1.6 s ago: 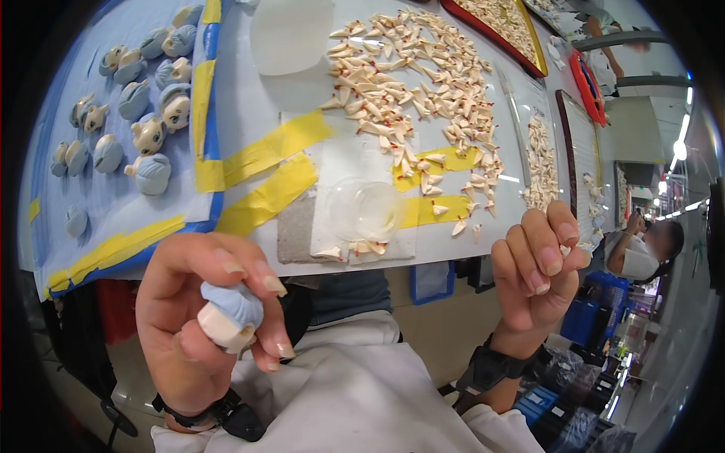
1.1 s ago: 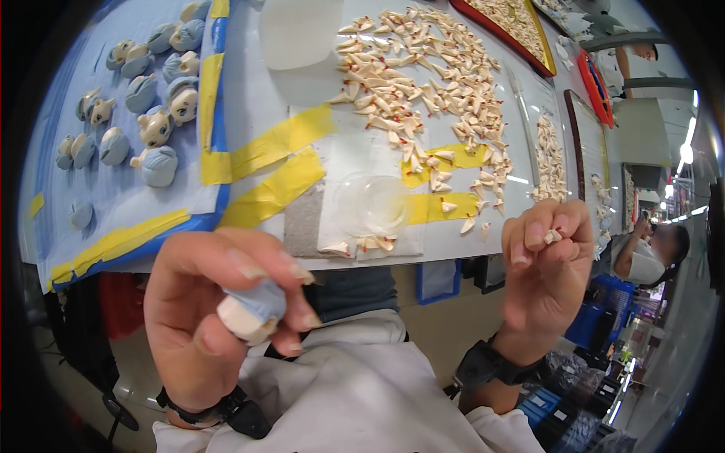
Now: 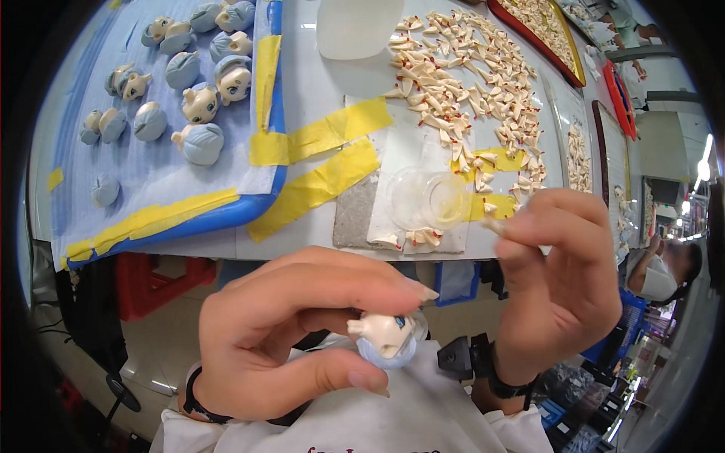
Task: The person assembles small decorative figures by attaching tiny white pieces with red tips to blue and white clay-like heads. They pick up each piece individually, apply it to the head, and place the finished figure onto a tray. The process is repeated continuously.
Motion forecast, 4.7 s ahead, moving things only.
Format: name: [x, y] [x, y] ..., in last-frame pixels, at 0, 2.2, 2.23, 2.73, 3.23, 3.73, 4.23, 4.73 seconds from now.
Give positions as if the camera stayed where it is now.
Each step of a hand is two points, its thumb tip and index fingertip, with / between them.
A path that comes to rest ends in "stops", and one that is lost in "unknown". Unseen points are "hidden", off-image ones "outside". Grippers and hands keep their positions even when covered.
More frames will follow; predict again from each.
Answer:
doll head with blue hair: hidden [146, 110] [143, 111] [82, 187] [215, 299] [222, 295] [348, 311] [360, 327]
small white red-tipped ear piece: hidden hidden hidden [590, 163] [598, 183] [598, 189] [603, 196] [459, 208]
left hand: [406, 387]/[385, 295] [135, 128]/[147, 78] [130, 127]/[140, 82] [65, 237]/[72, 154] [274, 357]/[194, 282] [276, 338]/[216, 276] [363, 401]/[340, 342] [386, 386]/[360, 304]
right hand: [487, 240]/[513, 224] [578, 189]/[577, 163] [579, 187]/[577, 164] [596, 176]/[599, 164] [604, 186]/[605, 176] [610, 184]/[608, 180] [604, 194]/[614, 185] [492, 200]/[492, 181]

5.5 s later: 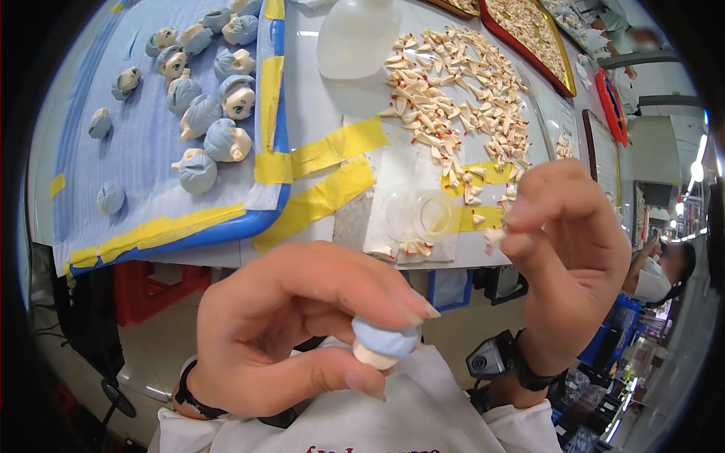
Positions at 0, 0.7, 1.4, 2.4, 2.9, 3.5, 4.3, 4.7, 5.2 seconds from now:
doll head with blue hair: [384, 339] [417, 346] [418, 356] [316, 302] [316, 282] [307, 279] [298, 285] [292, 288] [302, 291]
small white red-tipped ear piece: [495, 238] [459, 381] [437, 383] [326, 322] [319, 300] [311, 297] [300, 304] [293, 307] [304, 312]
small heap of white ear pieces: [565, 189] [565, 189] [565, 189] [565, 189] [566, 176] [576, 178] [573, 174] [565, 179] [562, 172]
left hand: [397, 387]/[374, 311] [423, 395]/[420, 324] [418, 377]/[416, 333] [360, 348]/[306, 282] [348, 323]/[292, 245] [338, 320]/[291, 254] [311, 318]/[283, 253] [310, 326]/[273, 259] [325, 336]/[284, 263]
right hand: [491, 238]/[517, 221] [448, 397]/[492, 357] [419, 394]/[464, 397] [582, 226]/[586, 202] [566, 231]/[573, 198] [540, 220]/[544, 189] [552, 244]/[573, 203] [571, 212]/[589, 186] [572, 179]/[576, 143]

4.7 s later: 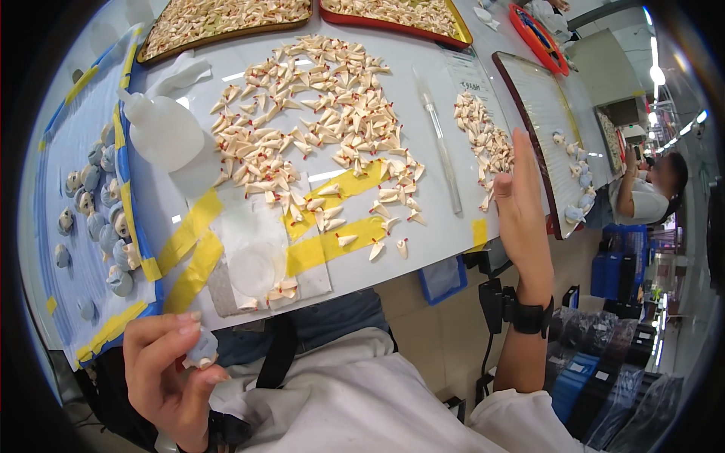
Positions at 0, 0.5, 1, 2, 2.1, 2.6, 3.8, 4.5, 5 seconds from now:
doll head with blue hair: [201, 348] [204, 350] [211, 356] [218, 372] [216, 368] [214, 391] [254, 389] [582, 166] [576, 214]
small white red-tipped ear piece: [205, 362] [210, 365] [217, 376] hidden hidden hidden hidden hidden hidden
small white red-tipped ear piece: hidden hidden [400, 165] [356, 236] [339, 240] [288, 264] [276, 387] hidden hidden
left hand: [220, 374]/[183, 329] [228, 381]/[188, 332] [236, 381]/[200, 344] [256, 412]/[205, 367] [260, 413]/[206, 374] [241, 424]/[201, 375] [280, 446]/[229, 358] [88, 338]/[62, 303] unknown
right hand: [499, 177]/[520, 137] [480, 141]/[484, 96] [431, 172]/[413, 147] [362, 255]/[379, 230] [342, 260]/[358, 234] [318, 268]/[300, 263] [282, 382]/[283, 388] [573, 174]/[573, 158] [574, 217]/[582, 191]

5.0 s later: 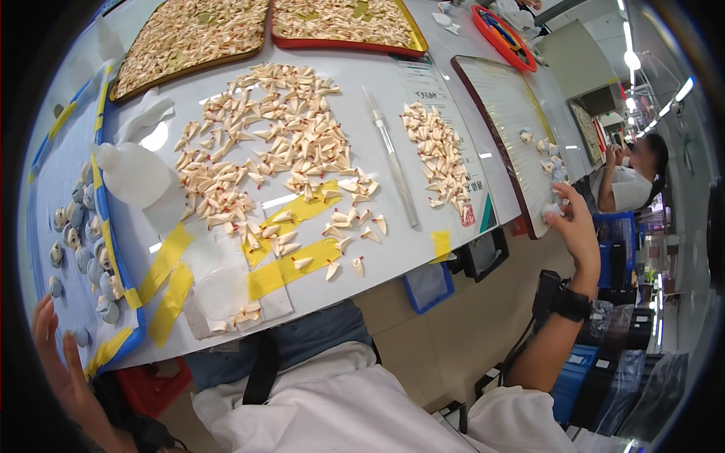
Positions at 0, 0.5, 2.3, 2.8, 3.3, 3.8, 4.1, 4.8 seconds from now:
dark-rimmed tray with white liner: [510, 138] [510, 138] [510, 138] [510, 138] [518, 135] [520, 135] [519, 131] [531, 122]
right hand: [552, 215]/[558, 187] [558, 157]/[560, 147] [560, 176]/[562, 164] [551, 179]/[557, 168] [552, 185]/[555, 183] [548, 185]/[551, 187] [542, 173]/[543, 174] [510, 178]/[514, 156]

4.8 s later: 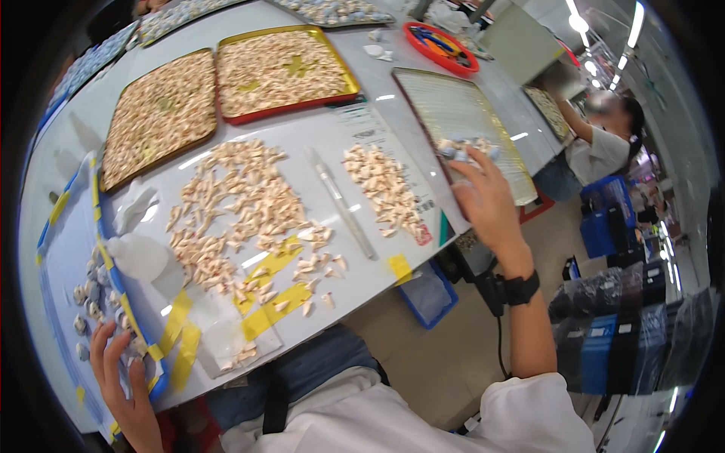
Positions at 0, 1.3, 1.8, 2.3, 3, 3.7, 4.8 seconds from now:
doll head with blue hair: hidden [127, 356] [115, 395] [203, 410] [207, 411] [218, 414] [246, 422]
small white red-tipped ear piece: hidden hidden [315, 177] [323, 268] [239, 334] [255, 374] [261, 427]
dark-rimmed tray with white liner: [462, 134] [320, 177] stops
left hand: [133, 364]/[124, 342] [141, 371]/[122, 347] [111, 402]/[111, 381] [227, 433]/[194, 397] [236, 441]/[195, 398] [249, 441]/[201, 410] [284, 449]/[227, 428]
right hand: [463, 189]/[462, 166] [308, 205]/[307, 195] [336, 185]/[329, 176] [327, 269]/[325, 250] [256, 324]/[236, 319] [240, 383]/[267, 350] [273, 431]/[266, 413]

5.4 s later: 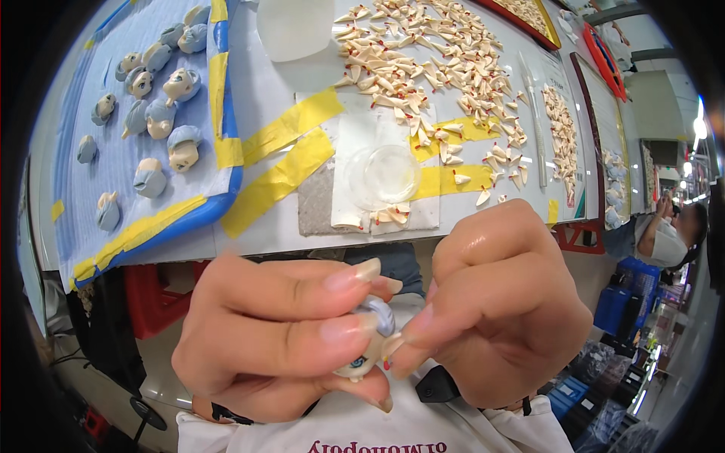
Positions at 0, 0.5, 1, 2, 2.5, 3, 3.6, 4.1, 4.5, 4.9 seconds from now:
doll head with blue hair: [365, 337] [348, 318] [303, 288] [330, 297] [324, 305] [310, 300] [338, 302] [364, 322] [461, 259] [616, 186]
small white red-tipped ear piece: [391, 349] [370, 330] hidden hidden hidden hidden hidden hidden hidden hidden
small white red-tipped ear piece: hidden hidden [555, 162] [590, 180] [489, 160] [419, 169] [379, 342] [384, 324] hidden hidden
left hand: [390, 401]/[347, 329] [370, 373]/[329, 286] [322, 376]/[267, 253] [356, 358]/[307, 267] [360, 390]/[299, 291] [345, 361]/[298, 272] [370, 364]/[329, 272] [383, 342]/[348, 283] [373, 334]/[338, 266] [132, 180]/[126, 126]
right hand: [391, 324]/[431, 318] [402, 312]/[437, 283] [567, 172]/[567, 159] [600, 180]/[600, 172] [504, 164]/[519, 143] [449, 172]/[449, 148] [383, 325]/[412, 308] [370, 312]/[411, 308] [473, 294]/[475, 196] [616, 188]/[618, 175]

